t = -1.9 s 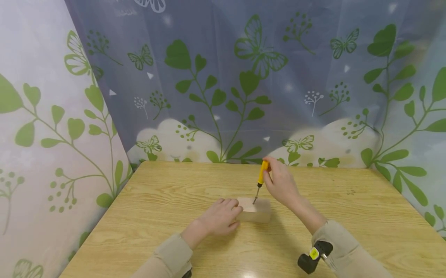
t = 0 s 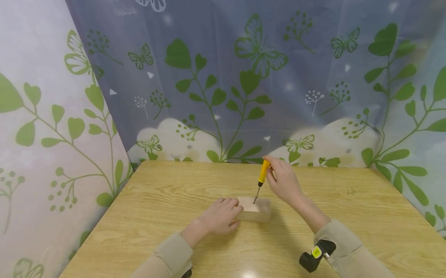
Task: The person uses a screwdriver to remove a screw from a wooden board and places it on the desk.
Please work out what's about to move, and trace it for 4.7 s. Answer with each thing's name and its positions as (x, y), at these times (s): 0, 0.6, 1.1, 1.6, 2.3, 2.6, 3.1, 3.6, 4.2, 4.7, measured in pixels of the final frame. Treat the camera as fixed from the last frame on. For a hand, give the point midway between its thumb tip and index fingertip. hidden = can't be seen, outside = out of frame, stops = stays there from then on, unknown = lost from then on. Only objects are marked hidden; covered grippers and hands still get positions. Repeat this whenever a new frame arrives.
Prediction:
yellow-handled screwdriver: (262, 177) (266, 174) (283, 176) (297, 183) (298, 189) (293, 193) (291, 197) (289, 200) stops
left hand: (240, 212) (240, 212) (239, 211) (244, 200) (256, 195) (256, 196) (255, 196) (253, 194) (254, 197) (256, 201)
right hand: (262, 162) (265, 164) (283, 169) (293, 179) (295, 187) (293, 192) (291, 198) (289, 201) stops

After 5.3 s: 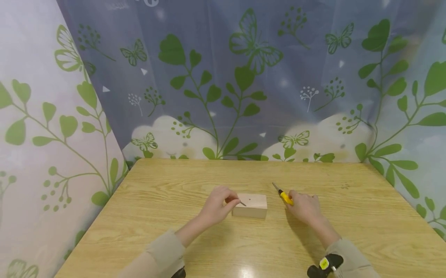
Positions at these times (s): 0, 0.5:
small dark screw: (242, 204) (232, 215)
left hand: (239, 198) (230, 209)

